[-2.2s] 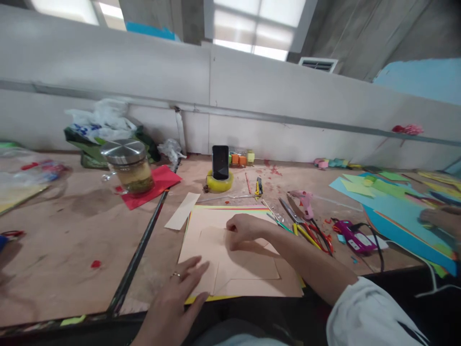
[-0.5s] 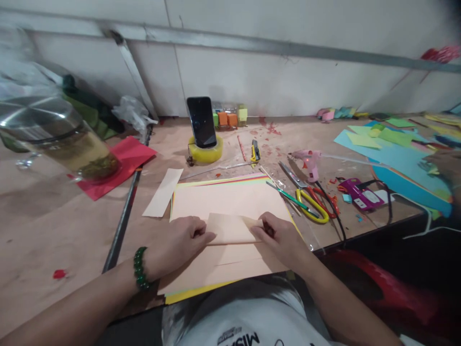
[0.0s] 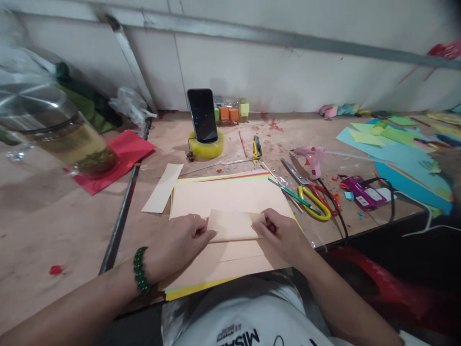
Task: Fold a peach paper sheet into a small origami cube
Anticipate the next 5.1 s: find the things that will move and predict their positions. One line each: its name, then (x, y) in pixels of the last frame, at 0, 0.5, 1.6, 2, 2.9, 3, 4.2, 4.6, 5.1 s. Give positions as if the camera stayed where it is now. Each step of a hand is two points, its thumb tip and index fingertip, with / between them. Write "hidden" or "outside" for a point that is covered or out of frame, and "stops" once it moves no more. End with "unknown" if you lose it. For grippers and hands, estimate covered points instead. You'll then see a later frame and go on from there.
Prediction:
left hand: (213, 228)/(198, 242) (212, 229)/(198, 243) (213, 230)/(198, 241) (213, 229)/(199, 239) (214, 230)/(199, 240) (213, 230)/(200, 239) (214, 229)/(213, 219) (212, 229)/(211, 201) (212, 228)/(208, 195)
right hand: (257, 223)/(266, 231) (261, 225)/(256, 212) (255, 225)/(265, 231) (256, 225)/(258, 219) (256, 223)/(265, 231) (256, 222)/(264, 230) (257, 226)/(271, 236) (258, 231)/(275, 241) (257, 230)/(274, 242)

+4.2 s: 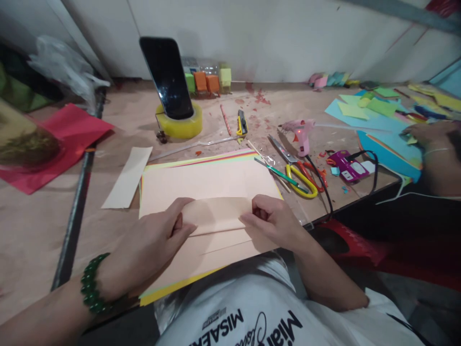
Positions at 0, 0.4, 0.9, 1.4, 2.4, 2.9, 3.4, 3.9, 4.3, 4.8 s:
peach paper sheet: (218, 214) (218, 216) (217, 215) (217, 216) (213, 224) (212, 223) (201, 222) (209, 225) (217, 217) (224, 214)
green craft knife: (277, 173) (277, 173) (277, 173) (277, 173) (277, 173) (277, 173) (277, 173) (277, 173) (277, 173) (292, 173)
left hand: (193, 221)/(193, 209) (191, 221)/(189, 189) (191, 221)/(185, 183) (191, 221)/(185, 183) (198, 243)/(213, 234) (160, 250)/(189, 238) (166, 256)/(187, 241) (154, 260)/(185, 237) (191, 237)/(191, 243) (220, 229)/(219, 198)
right hand: (242, 213)/(257, 222) (243, 218)/(261, 227) (241, 217)/(260, 227) (240, 220)/(258, 228) (230, 243)/(223, 237) (256, 239)/(244, 244) (227, 244)/(221, 244) (257, 235)/(245, 240) (295, 186)/(286, 180) (307, 182)/(299, 182)

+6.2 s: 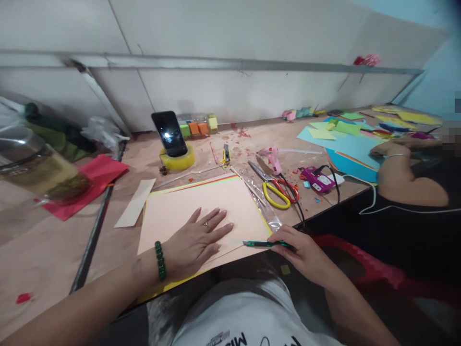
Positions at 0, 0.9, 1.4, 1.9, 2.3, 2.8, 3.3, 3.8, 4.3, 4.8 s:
peach paper sheet: (218, 240) (217, 241) hidden hidden hidden (213, 243) (213, 244) (213, 244) (211, 231) (171, 210)
green craft knife: (268, 244) (262, 250) (254, 254) (245, 258) (235, 262) (236, 262) (227, 268) (214, 275) (262, 198) (247, 196)
right hand: (275, 244)/(270, 246) (269, 248)/(264, 250) (262, 252)/(256, 254) (255, 258)/(251, 260) (246, 261)/(241, 264) (245, 262)/(240, 264) (242, 265)/(236, 267) (228, 273)/(222, 275) (271, 206)/(266, 200) (257, 211)/(252, 208)

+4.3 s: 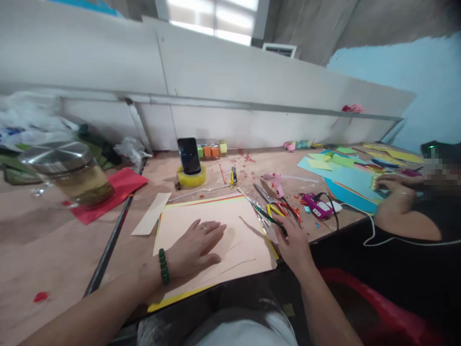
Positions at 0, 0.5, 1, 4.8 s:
peach paper sheet: (220, 245) (184, 222) (198, 244) (204, 210)
green craft knife: (268, 217) (254, 214) (258, 217) (258, 217)
left hand: (218, 256)/(227, 230) (177, 227)/(184, 200) (228, 260)/(227, 234) (203, 208)/(213, 224)
right hand: (276, 225)/(271, 219) (263, 229)/(259, 226) (233, 255)/(231, 256) unknown

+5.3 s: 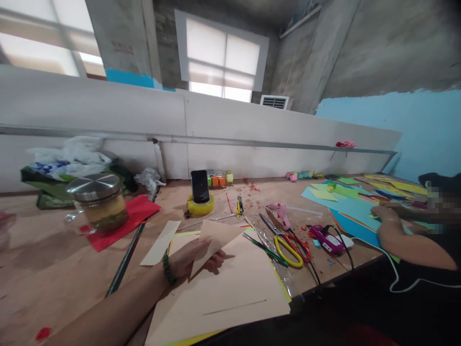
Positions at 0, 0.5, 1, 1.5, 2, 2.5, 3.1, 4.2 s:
peach paper sheet: (215, 240) (215, 240) (217, 247) (217, 247) (216, 242) (219, 251) (231, 285) (231, 260)

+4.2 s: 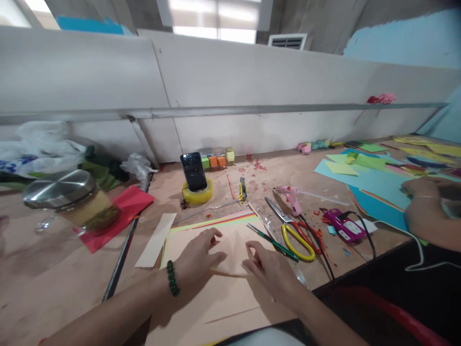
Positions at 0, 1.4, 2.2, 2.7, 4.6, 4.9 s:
peach paper sheet: (232, 257) (225, 259) (221, 264) (219, 270) stops
left hand: (220, 252)/(220, 247) (217, 252)/(212, 263) (220, 251)/(222, 252) (220, 249)/(219, 260) (225, 277)/(229, 262) (225, 274)/(228, 259)
right hand: (249, 260)/(246, 251) (234, 253)/(241, 248) (219, 256)/(232, 255) (211, 254)/(227, 259) (229, 274)/(229, 277) (221, 278)/(223, 276)

